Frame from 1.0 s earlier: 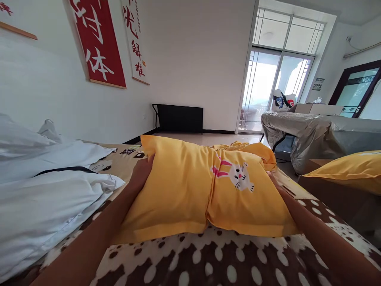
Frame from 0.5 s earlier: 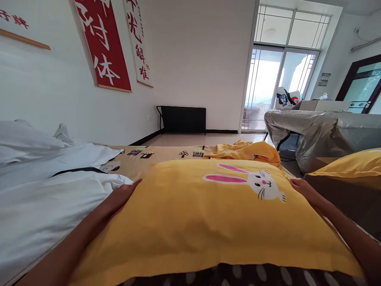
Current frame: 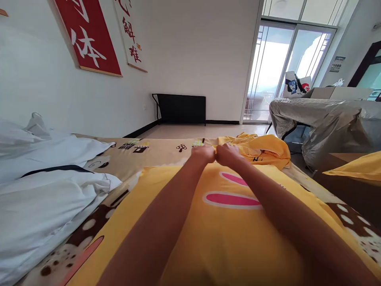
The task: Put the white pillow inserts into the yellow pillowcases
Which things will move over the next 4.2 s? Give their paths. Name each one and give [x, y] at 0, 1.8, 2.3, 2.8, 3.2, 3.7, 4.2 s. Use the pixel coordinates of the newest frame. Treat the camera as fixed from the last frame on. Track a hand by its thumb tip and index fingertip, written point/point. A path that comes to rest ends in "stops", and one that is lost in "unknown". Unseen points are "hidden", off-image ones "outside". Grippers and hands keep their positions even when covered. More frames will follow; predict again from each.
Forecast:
left hand: [212, 163]/[207, 160] [167, 169]/[170, 174] unknown

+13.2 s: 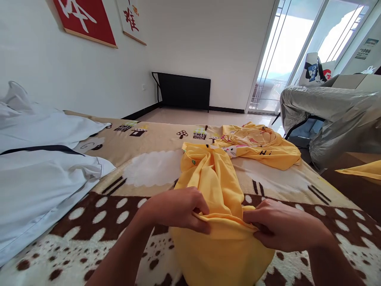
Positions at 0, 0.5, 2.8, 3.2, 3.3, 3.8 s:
yellow printed pillowcase: [217, 218] [217, 220] [188, 196] [205, 199] [224, 203] [237, 205]
left hand: [210, 235]/[190, 225] [213, 222]/[197, 221] unknown
right hand: [262, 234]/[260, 236] [251, 252]/[268, 231] [251, 185]/[252, 183] [289, 160]/[278, 152] [302, 153]/[295, 149] [297, 153]/[301, 147]

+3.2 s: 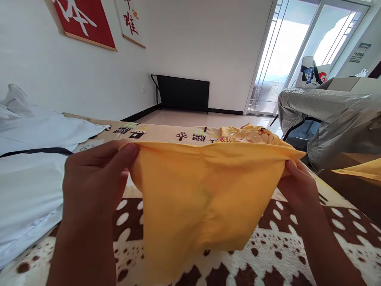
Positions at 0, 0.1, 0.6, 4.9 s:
yellow printed pillowcase: [205, 199] [223, 203] [236, 205] [179, 199]
left hand: [143, 152]/[145, 158] [165, 164]/[161, 178] [200, 182]/[188, 196] unknown
right hand: [285, 161]/[275, 153] [298, 153]/[291, 150] [294, 154]/[297, 148] [333, 167]/[336, 172]

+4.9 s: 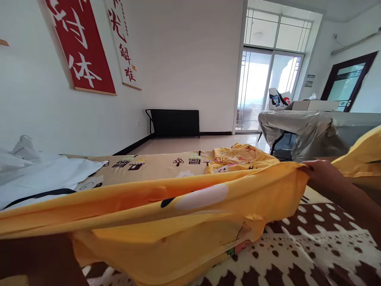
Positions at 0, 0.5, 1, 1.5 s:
yellow printed pillowcase: [185, 218] [209, 156] [270, 228] [281, 259]
right hand: [297, 169]/[301, 172] outside outside [279, 119]/[282, 126]

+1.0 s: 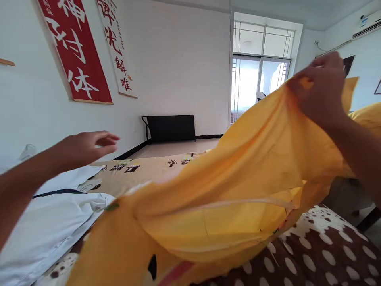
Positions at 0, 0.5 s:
yellow printed pillowcase: [229, 203] [215, 208]
right hand: [290, 82]/[291, 82] [220, 122]/[224, 126]

